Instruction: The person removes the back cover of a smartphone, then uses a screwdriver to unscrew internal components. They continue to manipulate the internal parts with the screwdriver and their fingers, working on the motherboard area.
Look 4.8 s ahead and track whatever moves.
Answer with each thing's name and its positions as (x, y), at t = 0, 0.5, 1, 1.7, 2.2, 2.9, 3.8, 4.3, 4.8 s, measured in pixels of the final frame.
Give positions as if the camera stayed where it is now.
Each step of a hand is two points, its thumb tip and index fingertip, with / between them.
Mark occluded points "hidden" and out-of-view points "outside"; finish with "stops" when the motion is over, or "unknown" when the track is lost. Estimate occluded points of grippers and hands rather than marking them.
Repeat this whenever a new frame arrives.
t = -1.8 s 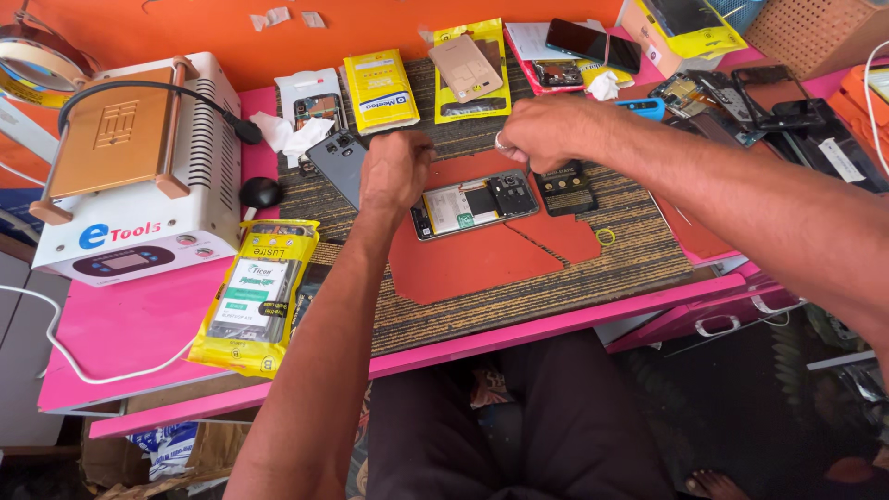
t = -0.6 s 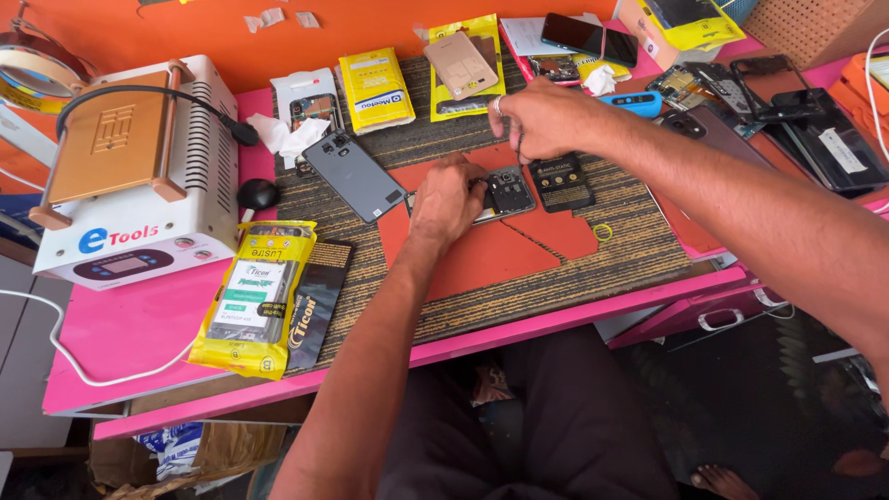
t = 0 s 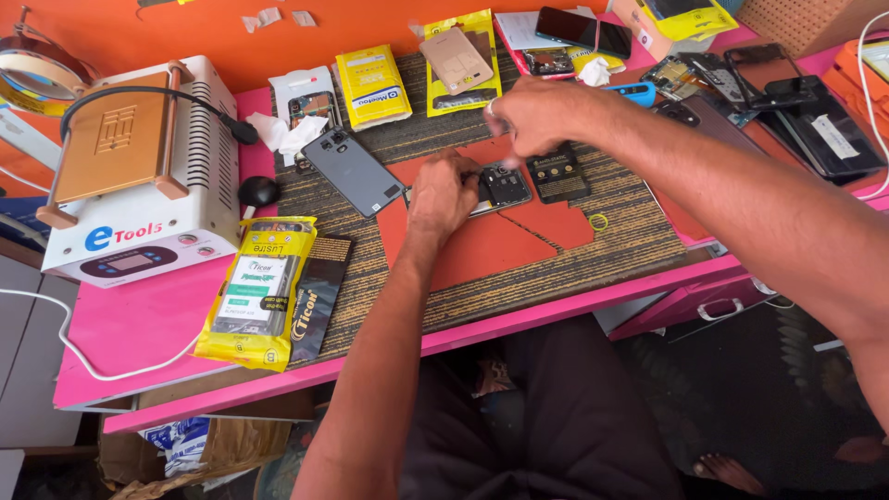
left hand: (471, 178)/(477, 169) (470, 179)/(477, 172) (471, 180)/(477, 168) (460, 165)/(457, 151) (433, 164)/(444, 146) (464, 188)/(473, 173) (467, 197)/(467, 187) (467, 199)/(467, 188) (493, 201)/(485, 182)
right hand: (513, 154)/(512, 142) (515, 159)/(508, 138) (521, 149)/(509, 141) (529, 155)/(525, 159) (530, 157)/(529, 160) (517, 170)/(533, 157) (522, 175)/(519, 162) (509, 182)/(533, 146) (496, 170)/(503, 157)

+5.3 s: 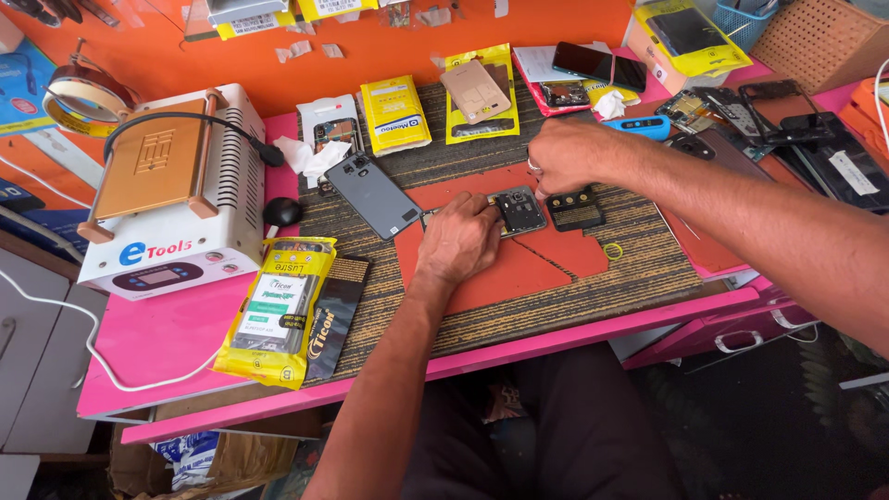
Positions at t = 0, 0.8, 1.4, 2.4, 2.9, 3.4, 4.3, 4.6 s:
left hand: (499, 225)/(493, 219) (497, 227)/(494, 221) (500, 227)/(494, 219) (451, 208)/(465, 179) (439, 196)/(444, 167) (443, 197)/(454, 161) (489, 213)/(489, 188) (490, 213)/(491, 188)
right hand: (543, 201)/(552, 179) (537, 200)/(553, 183) (545, 199)/(554, 181) (553, 217)/(558, 201) (555, 210)/(557, 195) (562, 203)/(563, 195) (562, 211)/(563, 194) (560, 204)/(562, 189)

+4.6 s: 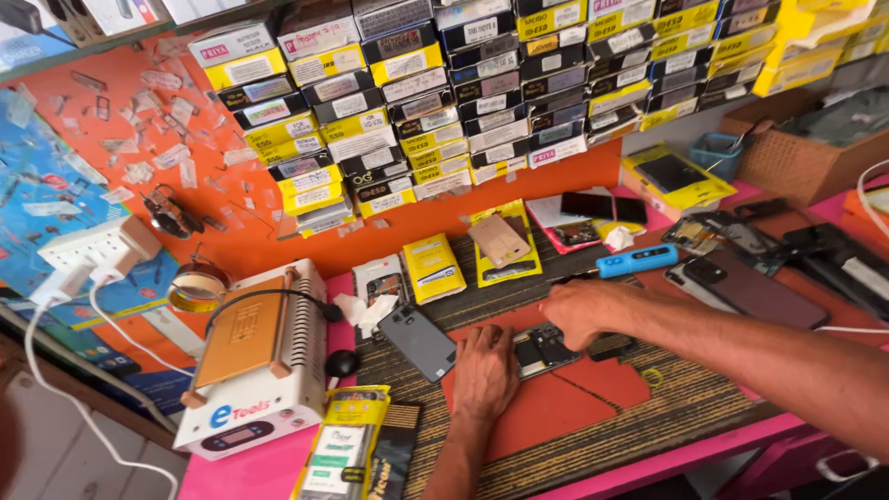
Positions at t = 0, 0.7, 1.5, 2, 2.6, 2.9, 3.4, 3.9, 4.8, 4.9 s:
left hand: (511, 352)/(509, 328) (538, 371)/(534, 356) (549, 359)/(547, 358) (553, 355)/(550, 356) (560, 351)/(556, 349) (561, 351)/(558, 350) (551, 371)/(551, 357) (548, 361)/(553, 344) (562, 361)/(558, 341) (561, 357)/(555, 343)
right hand: (575, 338)/(575, 323) (560, 342)/(562, 324) (574, 320)/(574, 307) (575, 319)/(575, 308) (581, 320)/(583, 307) (583, 325)/(587, 310) (588, 324)/(591, 310) (596, 331)/(603, 317) (600, 337)/(607, 324) (600, 337)/(607, 324)

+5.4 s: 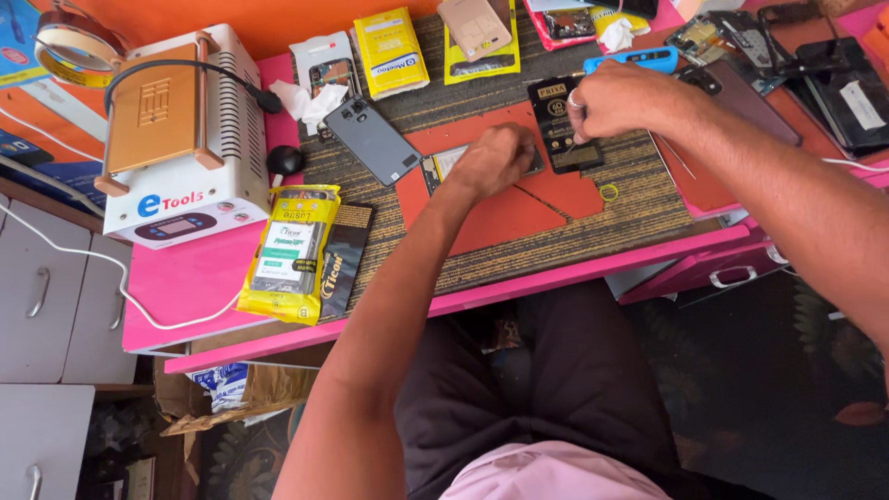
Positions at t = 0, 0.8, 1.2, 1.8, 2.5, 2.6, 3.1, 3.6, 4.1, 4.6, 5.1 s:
small screwdriver with red cap: hidden (572, 116) (567, 128) (562, 129) (583, 124) (597, 126) (600, 120) (540, 137) (533, 127) (516, 137) (522, 137)
left hand: (522, 158)/(524, 153) (516, 169)/(526, 155) (522, 172)/(533, 161) (524, 171)/(535, 158) (531, 168)/(541, 161) (533, 169)/(543, 164) (518, 156)/(518, 149) (447, 144)/(457, 133) (492, 168)/(498, 157) (488, 178)/(498, 167) (487, 188)/(498, 178)
right hand: (581, 139)/(581, 126) (569, 122)/(604, 75) (561, 137)/(587, 97) (556, 146)/(580, 103) (571, 144)/(606, 96) (583, 138)/(629, 90) (586, 134)/(633, 90) (535, 154)/(557, 109) (531, 151)/(543, 110) (509, 154)/(516, 112) (514, 160)/(529, 108)

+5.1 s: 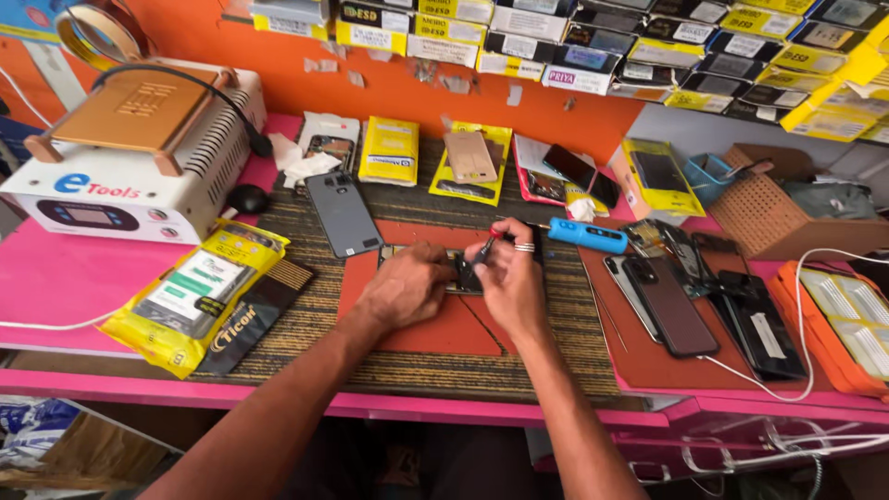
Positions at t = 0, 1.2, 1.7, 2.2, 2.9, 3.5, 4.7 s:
small screwdriver with red cap: (485, 250) (480, 246) (485, 249) (538, 260) (532, 262) (536, 261) (516, 253)
left hand: (438, 286)/(451, 280) (450, 292)/(452, 277) (455, 293)/(455, 277) (454, 288)/(453, 283) (461, 288)/(461, 279) (456, 290)/(464, 284) (461, 267)/(477, 264)
right hand: (471, 268)/(498, 227) (465, 262)/(487, 223) (482, 259)/(504, 223) (527, 263)/(570, 247) (526, 263)/(565, 243) (530, 263)/(568, 245) (505, 262)/(538, 236)

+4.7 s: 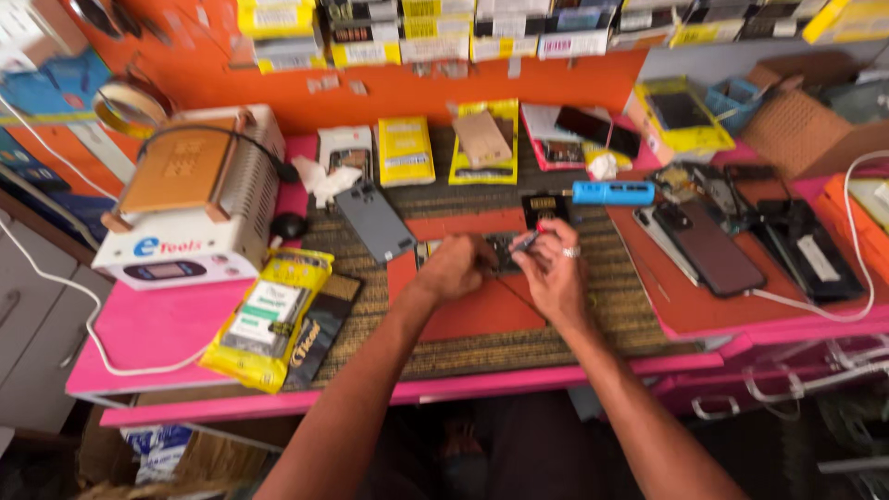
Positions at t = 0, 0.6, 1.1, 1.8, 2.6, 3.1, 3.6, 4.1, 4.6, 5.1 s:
small screwdriver with red cap: (526, 243) (514, 246) (511, 248) (553, 243) (525, 228) (501, 228) (504, 216) hidden hidden hidden
left hand: (479, 269)/(493, 261) (480, 272)/(492, 266) (485, 276)/(493, 268) (492, 282)/(492, 273) (486, 292)/(457, 228) (483, 292)/(451, 225) (483, 292)/(451, 226) (479, 286)/(451, 226) (470, 275)/(456, 239) (467, 273)/(453, 248)
right hand: (519, 254)/(543, 222) (502, 263)/(520, 228) (504, 266)/(519, 230) (543, 249)/(581, 220) (518, 241)/(545, 207) (500, 238)/(507, 204) (487, 232)/(499, 219) (481, 240)/(503, 229) (493, 247)/(503, 228) (492, 234)/(502, 221)

